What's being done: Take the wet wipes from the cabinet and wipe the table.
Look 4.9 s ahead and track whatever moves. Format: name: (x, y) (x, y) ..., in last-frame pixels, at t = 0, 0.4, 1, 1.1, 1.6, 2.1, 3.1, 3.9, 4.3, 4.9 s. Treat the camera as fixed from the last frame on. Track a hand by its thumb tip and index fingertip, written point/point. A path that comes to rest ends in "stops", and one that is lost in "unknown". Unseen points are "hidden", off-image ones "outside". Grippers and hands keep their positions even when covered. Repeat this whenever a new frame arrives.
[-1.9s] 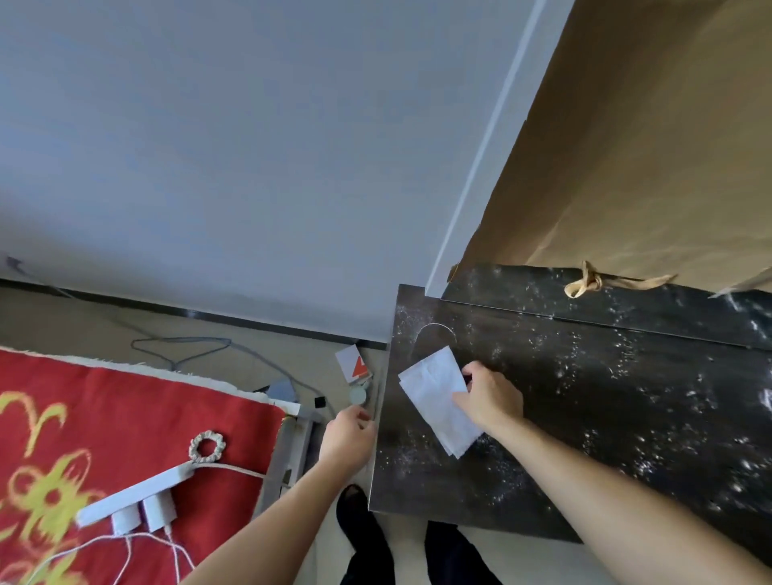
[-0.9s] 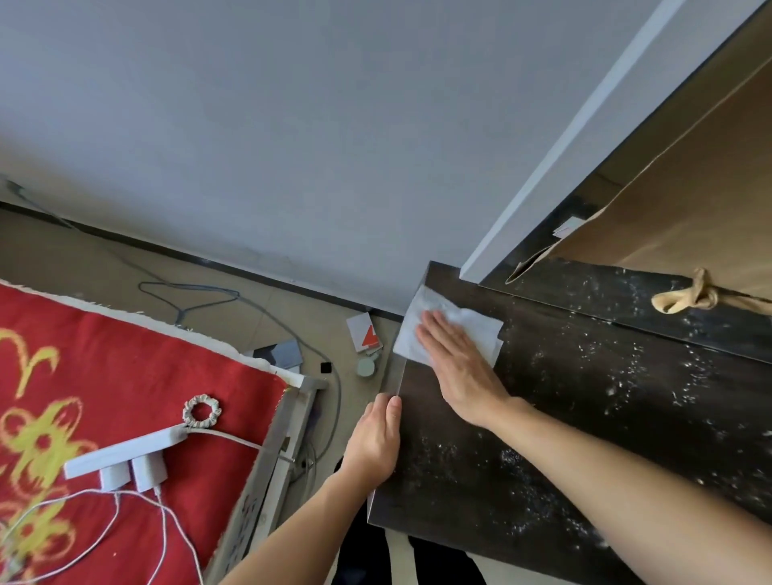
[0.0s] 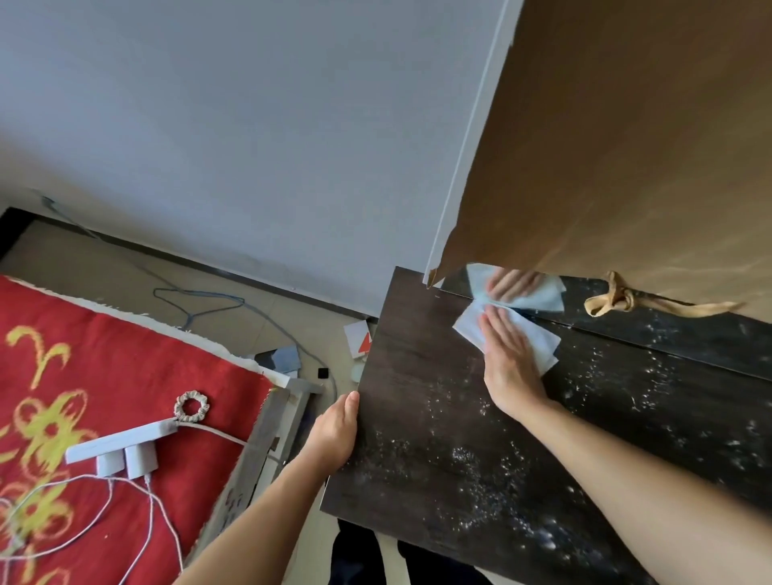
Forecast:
white wet wipe: (507, 335) (454, 315) (439, 324) (416, 299) (505, 348) (456, 361) (420, 399) (397, 465) (406, 529) (494, 477)
left hand: (353, 388)/(360, 391) (351, 388)/(358, 396) (356, 387)/(359, 407) (357, 387)/(359, 411) (385, 308)/(390, 298) (421, 296)/(433, 284) (418, 299)/(425, 284) (408, 343)/(420, 315) (410, 362)/(412, 331) (408, 364)/(410, 335)
right hand: (495, 350)/(487, 313) (452, 328)/(431, 293) (436, 340)/(416, 301) (410, 313)/(397, 274) (483, 368)/(481, 348) (444, 377)/(439, 352) (413, 420)/(397, 398) (389, 482)/(380, 451) (404, 559)/(401, 514) (484, 500)/(491, 450)

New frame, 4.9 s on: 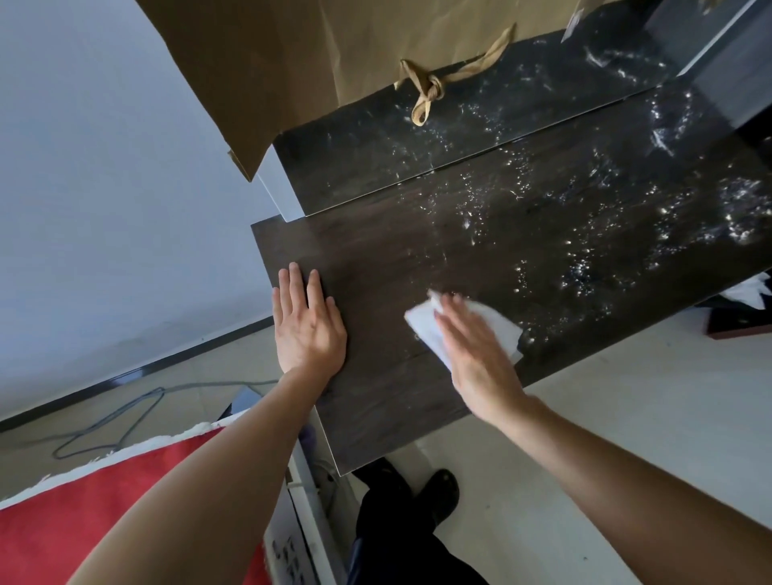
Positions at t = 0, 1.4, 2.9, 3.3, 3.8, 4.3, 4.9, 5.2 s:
white wet wipe: (458, 329) (440, 219) (377, 235) (393, 289) (461, 222) (465, 189) (465, 300) (547, 347)
left hand: (325, 297)/(309, 274) (324, 298)/(310, 275) (325, 299)/(312, 277) (323, 298)/(310, 277) (367, 320)/(350, 296) (394, 338)/(370, 320) stops
right hand: (465, 353)/(441, 311) (433, 242)/(426, 201) (393, 237)/(384, 241) (400, 297)/(384, 296) (474, 237)/(460, 230) (477, 197)/(461, 193) (469, 305)/(448, 307) (559, 357)/(532, 348)

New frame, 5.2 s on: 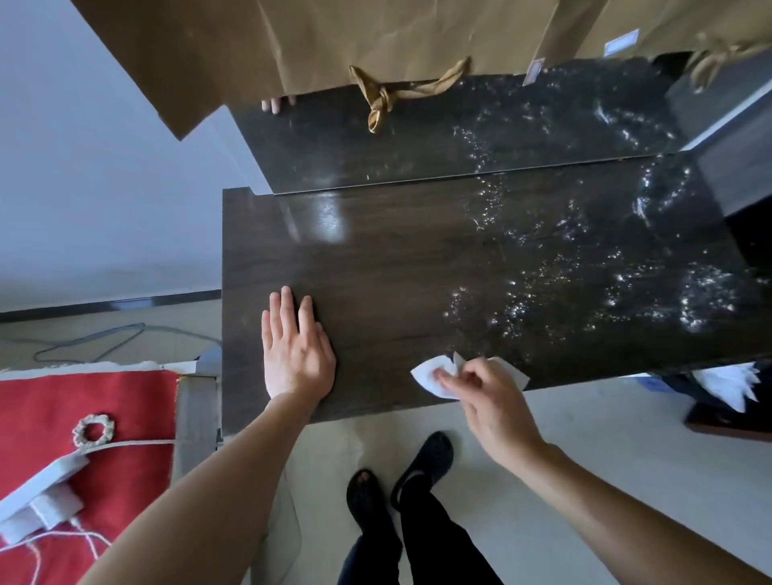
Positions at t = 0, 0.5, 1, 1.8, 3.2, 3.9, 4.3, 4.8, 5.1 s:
white wet wipe: (456, 375) (506, 324) (455, 288) (585, 335) (544, 191) (449, 191) (451, 188) (494, 190) (504, 280)
left hand: (314, 326)/(302, 303) (331, 335)/(320, 307) (331, 337)/(320, 311) (333, 337)/(321, 310) (403, 302)/(381, 285) stops
right hand: (466, 389)/(440, 372) (503, 344)/(493, 315) (458, 315)/(449, 286) (580, 362)/(579, 330) (539, 217)/(530, 176) (461, 207)/(440, 191) (449, 200)/(429, 188) (500, 213)/(476, 200) (514, 292)/(493, 285)

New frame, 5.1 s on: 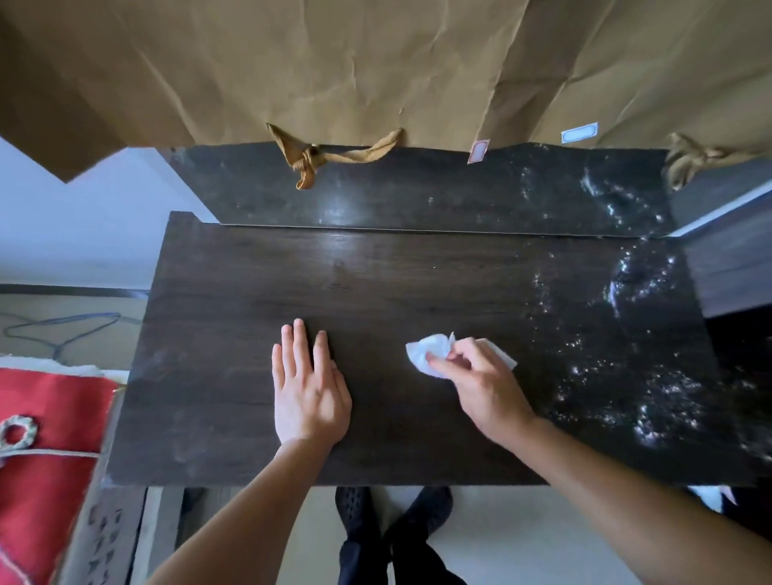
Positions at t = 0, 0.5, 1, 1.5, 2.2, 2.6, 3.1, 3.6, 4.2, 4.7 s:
white wet wipe: (446, 355) (553, 427) (541, 415) (568, 334) (528, 285) (529, 265) (490, 246) (474, 248) (521, 331) (608, 434)
left hand: (328, 364)/(316, 339) (354, 379)/(346, 352) (439, 418)/(437, 390) (441, 400)/(428, 374) (437, 404)/(426, 376) (437, 403)/(425, 374) (438, 406)/(427, 372) (436, 405)/(428, 374) (362, 435)/(353, 397) (401, 440)/(398, 399)
right hand: (455, 369)/(433, 358) (543, 442)/(550, 460) (544, 444)/(525, 420) (568, 359)/(554, 345) (530, 322)/(511, 307) (523, 301)/(508, 279) (507, 255)/(494, 244) (493, 259)/(477, 246) (523, 343)/(521, 342) (605, 476)/(595, 441)

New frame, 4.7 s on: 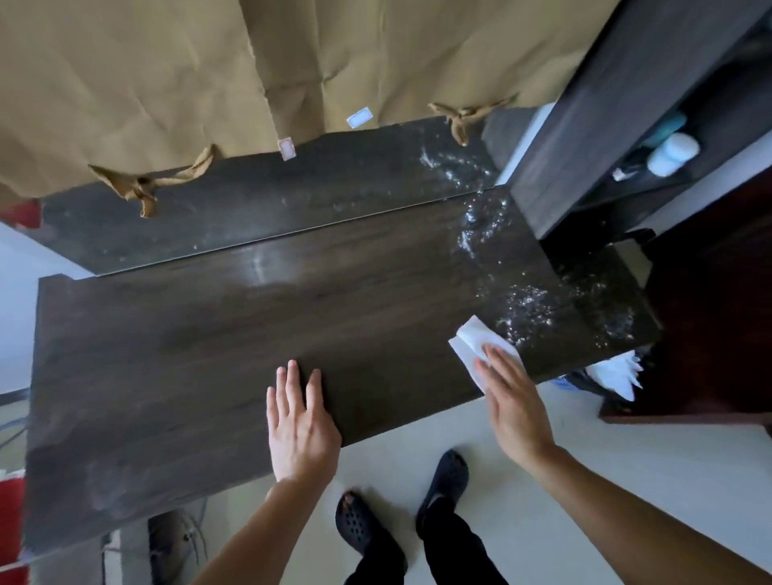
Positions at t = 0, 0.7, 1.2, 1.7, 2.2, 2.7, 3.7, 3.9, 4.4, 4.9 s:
white wet wipe: (484, 350) (552, 328) (545, 313) (530, 294) (541, 277) (495, 273) (477, 215) (451, 221) (495, 216) (486, 228)
left hand: (315, 413)/(307, 381) (420, 352)/(399, 334) (421, 350)/(399, 334) (422, 349)/(400, 333) (420, 352)/(400, 333) (415, 339)/(395, 321) stops
right hand: (490, 383)/(477, 359) (562, 337)/(554, 337) (549, 327)/(520, 318) (535, 312)/(508, 297) (542, 301)/(521, 273) (496, 292)/(475, 271) (459, 225)/(464, 195) (457, 238)/(434, 220) (495, 233)/(481, 211) (476, 246)/(463, 222)

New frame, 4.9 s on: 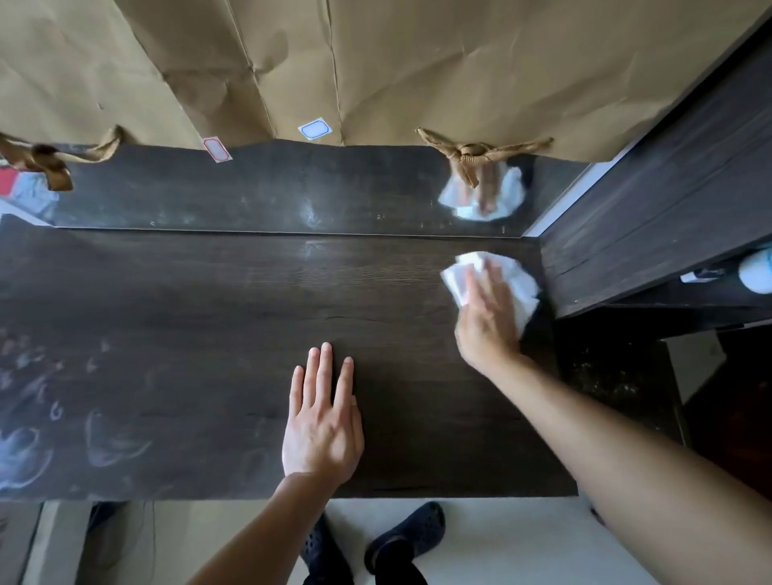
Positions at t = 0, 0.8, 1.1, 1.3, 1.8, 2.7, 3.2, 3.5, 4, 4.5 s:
white wet wipe: (492, 287) (484, 273) (525, 383) (528, 453) (681, 571) (660, 420) (633, 447) (663, 432) (670, 421) (634, 396)
left hand: (348, 398)/(342, 362) (349, 398)/(344, 361) (350, 396)/(345, 362) (351, 398)/(345, 363) (476, 452)/(487, 415) (551, 407)/(530, 372) (552, 406)/(533, 373) (550, 408)/(531, 372) (554, 406)/(531, 371) (556, 401)/(532, 365)
right hand: (471, 305)/(468, 271) (471, 292)/(461, 266) (509, 400)/(502, 362) (500, 487)/(507, 436) (729, 575)/(736, 542) (655, 417)/(662, 412) (646, 443)/(638, 441) (677, 429)/(674, 426) (662, 445)/(655, 413) (635, 421)/(620, 389)

